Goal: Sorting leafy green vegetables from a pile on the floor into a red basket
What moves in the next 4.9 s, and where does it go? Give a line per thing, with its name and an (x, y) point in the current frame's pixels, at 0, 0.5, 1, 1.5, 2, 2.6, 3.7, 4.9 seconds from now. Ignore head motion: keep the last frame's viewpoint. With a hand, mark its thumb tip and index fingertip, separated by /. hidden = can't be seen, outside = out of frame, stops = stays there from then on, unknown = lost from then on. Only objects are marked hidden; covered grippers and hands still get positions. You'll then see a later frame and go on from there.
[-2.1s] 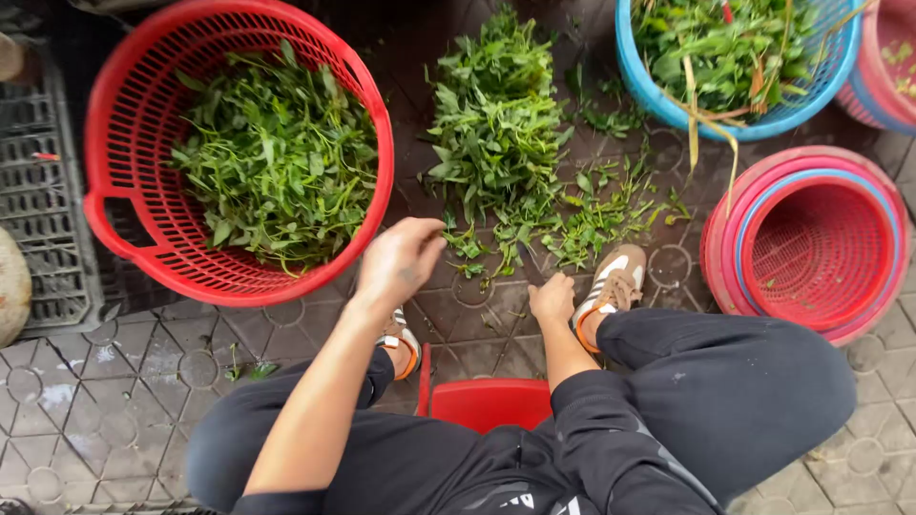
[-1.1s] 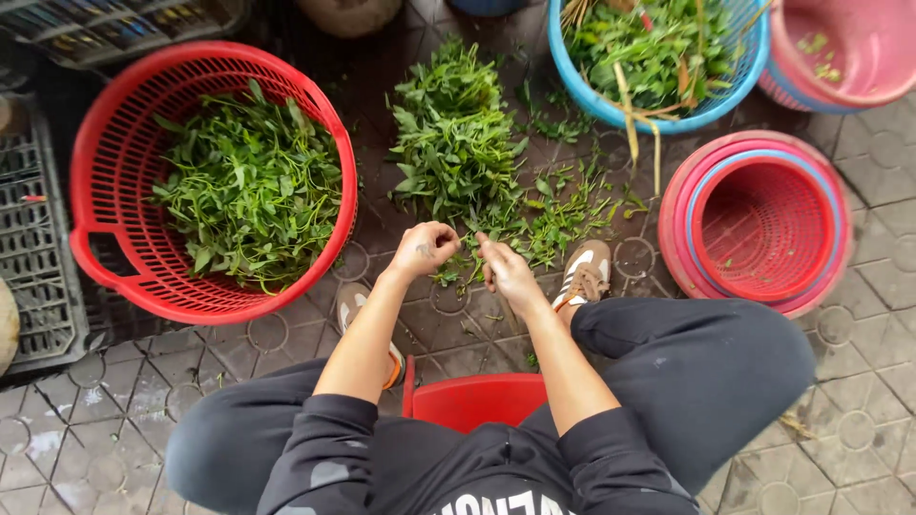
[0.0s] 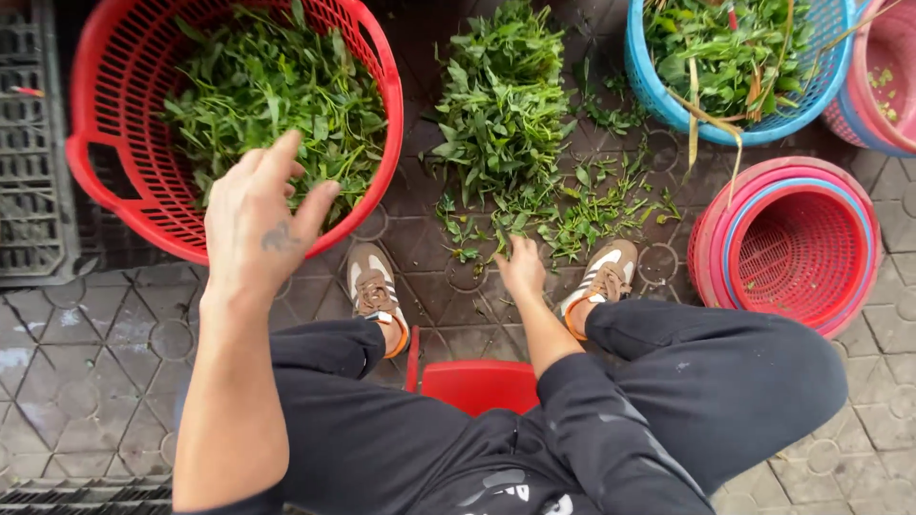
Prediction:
knife: (549, 281) (558, 264) (559, 296) (546, 312) (531, 259) (479, 268) (552, 251) (611, 238)
bunch of leafy green stems: hidden hidden hidden hidden hidden hidden (490, 194) (512, 213)
left hand: (334, 189)/(298, 139) (473, 224)/(469, 215) (523, 232)/(514, 234) (442, 227)/(433, 209) (473, 238)/(469, 220) (357, 208)/(341, 180) (439, 209)/(433, 184) (482, 227)/(471, 218)
right hand: (494, 256)/(509, 240) (530, 245)/(532, 236) (581, 231)/(547, 227) (536, 297)/(553, 288) (506, 247)/(505, 241) (476, 274)/(464, 251) (532, 218)/(534, 218) (590, 195)/(585, 196)

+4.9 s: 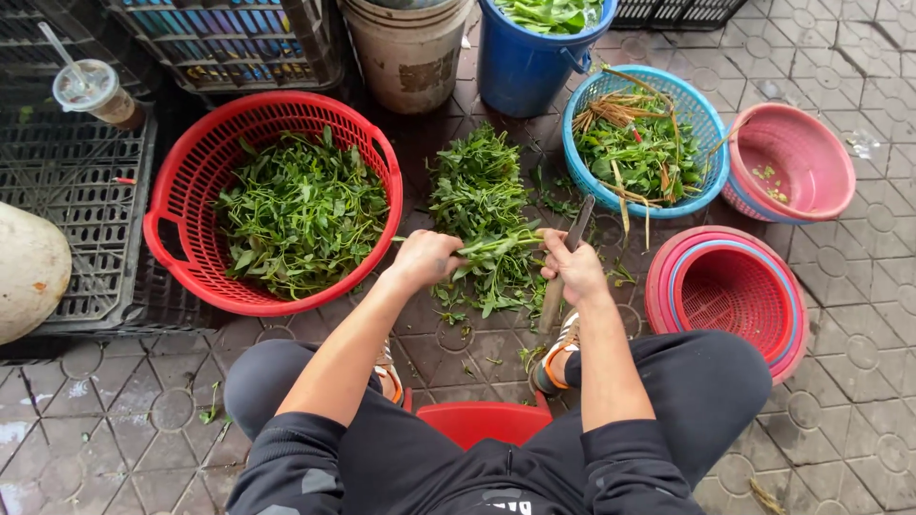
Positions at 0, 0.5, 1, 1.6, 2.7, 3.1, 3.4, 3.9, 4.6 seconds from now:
knife: (567, 263) (525, 290) (535, 294) (492, 320) (508, 312) (503, 314) (528, 301) (512, 325) (539, 286)
bunch of leafy green stems: (490, 250) (489, 258) (505, 260) hidden hidden hidden hidden hidden hidden
leafy green sprig: hidden hidden hidden hidden (439, 267) (470, 271) (471, 290) hidden hidden
left hand: (467, 263)/(458, 258) (462, 270)/(462, 268) (493, 273)/(483, 273) (225, 215)/(177, 203) (444, 259)/(446, 263) (454, 277)/(449, 283) (461, 289)/(456, 295) (343, 224)/(321, 199) (490, 274)/(480, 261)
right hand: (546, 231)/(543, 234) (519, 260)/(513, 239) (545, 235)/(543, 236) (478, 298)/(482, 291) (515, 271)/(487, 273) (482, 269)/(481, 270) (555, 238)/(545, 249) (521, 285)/(524, 283) (517, 270)/(517, 266)

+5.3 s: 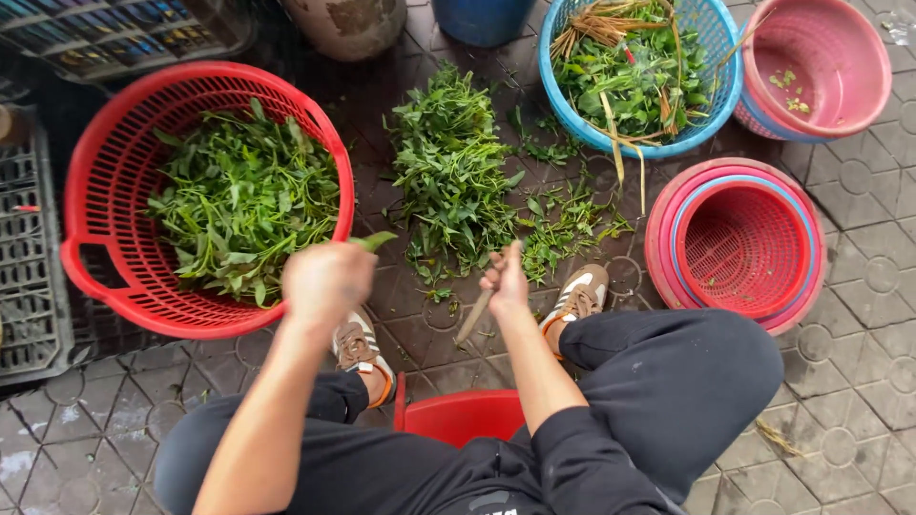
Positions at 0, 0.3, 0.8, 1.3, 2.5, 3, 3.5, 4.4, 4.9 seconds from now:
knife: (482, 300) (506, 283) hidden hidden (481, 310) (519, 298) (514, 304) (504, 317) (487, 298)
small leafy green sprig: (366, 243) (289, 235) hidden hidden hidden hidden hidden hidden hidden
leafy green sprig: hidden hidden hidden (472, 250) (456, 253) (272, 215) hidden hidden hidden
bunch of leafy green stems: hidden hidden hidden hidden hidden hidden (459, 254) (424, 243) (445, 258)
left hand: (362, 263)/(350, 267) (302, 248)/(264, 234) (388, 300)/(380, 247) (393, 253)/(383, 218) (431, 255)/(428, 255) (292, 238)/(224, 189) (359, 265)/(344, 221) (412, 248)/(414, 252) (444, 266)/(441, 268)
right hand: (519, 238)/(499, 247) (516, 231)/(513, 226) (479, 265)/(485, 274) (501, 241)/(502, 238) (467, 248)/(471, 260) (526, 246)/(537, 244) (482, 262)/(487, 252) (523, 249)/(486, 250) (475, 245)/(477, 229)

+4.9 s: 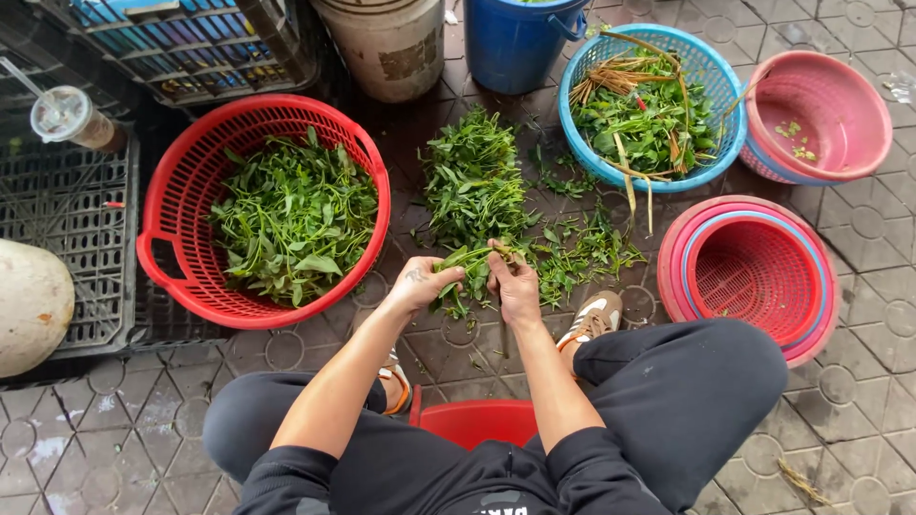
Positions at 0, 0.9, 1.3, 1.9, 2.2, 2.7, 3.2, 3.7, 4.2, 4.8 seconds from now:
knife: (501, 303) (505, 281) (517, 298) (523, 304) (523, 300) (556, 314) (553, 297) hidden hidden (518, 319)
bunch of leafy green stems: (464, 265) (458, 281) (465, 284) (469, 268) (472, 269) (453, 280) (396, 228) hidden hidden hidden
bunch of leafy green sprigs: hidden hidden hidden hidden hidden hidden hidden hidden (476, 287) (450, 293)
left hand: (462, 272)/(459, 275) (457, 291)/(453, 293) (463, 290)/(464, 290) (467, 270)/(468, 268) (471, 260)/(477, 263) (448, 294)/(440, 281) (399, 231)/(406, 220) (341, 279)/(330, 233) (409, 281)/(406, 231) (432, 295)/(431, 280)
right hand: (492, 252)/(495, 239) (474, 275)/(476, 264) (533, 238)/(525, 248) (498, 270)/(498, 243) (504, 258)/(500, 253) (537, 264)/(537, 260) (548, 237)/(548, 230) (520, 266)/(520, 264) (495, 287)/(501, 282) (481, 293)/(486, 282)

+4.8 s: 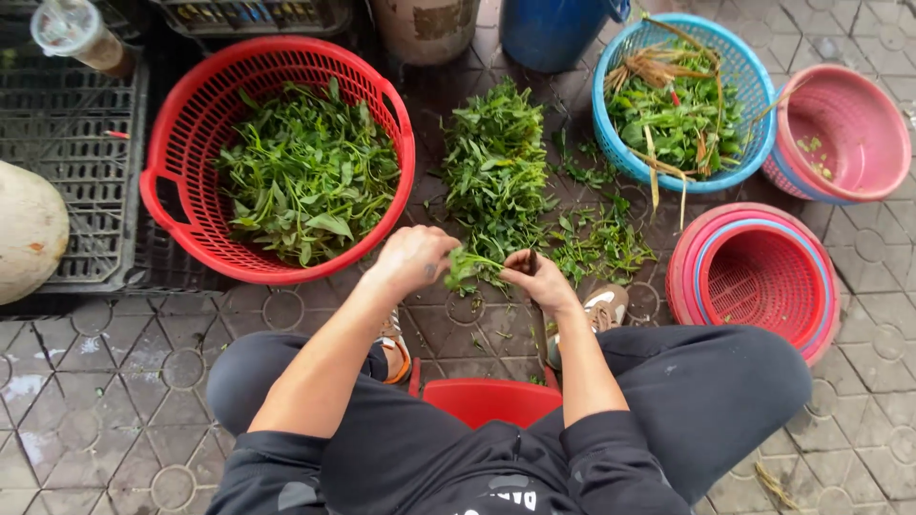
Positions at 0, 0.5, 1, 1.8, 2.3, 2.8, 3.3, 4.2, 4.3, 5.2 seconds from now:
knife: (535, 300) (537, 300) (508, 302) (534, 294) (551, 287) (569, 280) (547, 261) (549, 262) (552, 258) (511, 285)
bunch of leafy green sprigs: (471, 266) (484, 261) (475, 259) (493, 270) (466, 262) (386, 173) hidden hidden hidden hidden
leafy green sprig: hidden hidden hidden hidden hidden hidden hidden (490, 231) (491, 240) (483, 272)
left hand: (454, 266)/(453, 251) (484, 258)/(487, 257) (476, 247)/(475, 250) (496, 262)/(492, 259) (472, 245)/(474, 245) (390, 173)/(386, 169) (254, 151)/(234, 129) (429, 149)/(424, 133) (474, 204)/(474, 204) (485, 264)/(483, 269)
right hand: (501, 271)/(506, 259) (562, 237)/(518, 241) (504, 261)/(493, 232) (600, 247)/(575, 266) (512, 237)/(516, 241) (546, 252)/(548, 252) (534, 251)/(533, 245) (522, 257)/(524, 251) (521, 255)/(524, 250) (519, 235)/(510, 225)

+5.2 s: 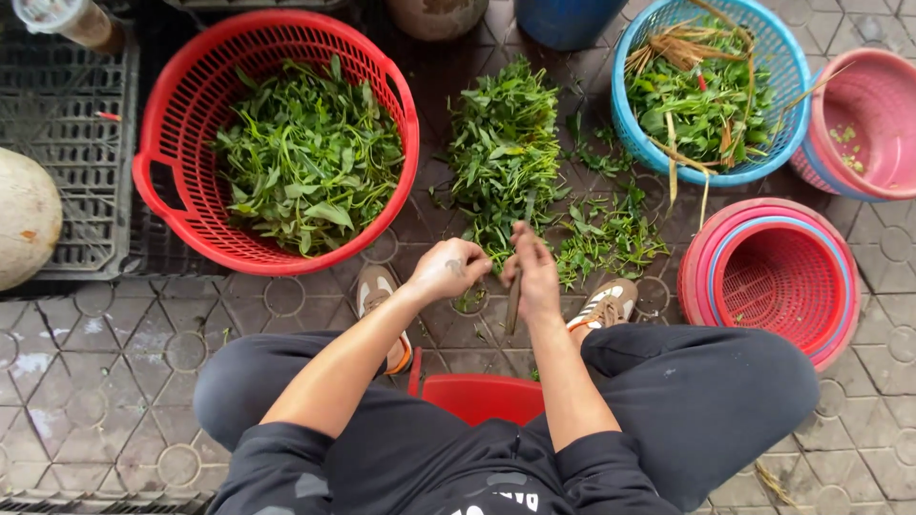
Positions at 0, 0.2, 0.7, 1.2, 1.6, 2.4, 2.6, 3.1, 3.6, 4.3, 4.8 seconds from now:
knife: (515, 286) (548, 286) (551, 277) (555, 266) (503, 279) hidden hidden hidden (533, 304) (547, 258) (527, 264)
leafy green sprig: (487, 272) (411, 180) hidden hidden hidden hidden hidden hidden hidden hidden hidden
leafy green sprig: hidden hidden hidden (501, 267) (477, 252) hidden hidden hidden hidden hidden hidden
left hand: (488, 265)/(486, 269) (402, 199)/(390, 193) (427, 216)/(421, 180) (506, 246)/(504, 247) (474, 253)/(478, 256) (398, 224)/(382, 178) (402, 235)/(396, 192) (450, 242)/(447, 206) (393, 255)/(389, 217) (503, 236)/(499, 233) (480, 250)/(480, 251)
right hand: (525, 235)/(516, 222) (585, 233)/(562, 240) (497, 261)/(503, 256) (542, 238)/(529, 238) (505, 251)/(499, 230) (473, 252)/(477, 236) (470, 243)/(472, 235) (476, 284)/(480, 277) (533, 255)/(544, 256) (522, 246)/(523, 239) (547, 224)/(531, 220)

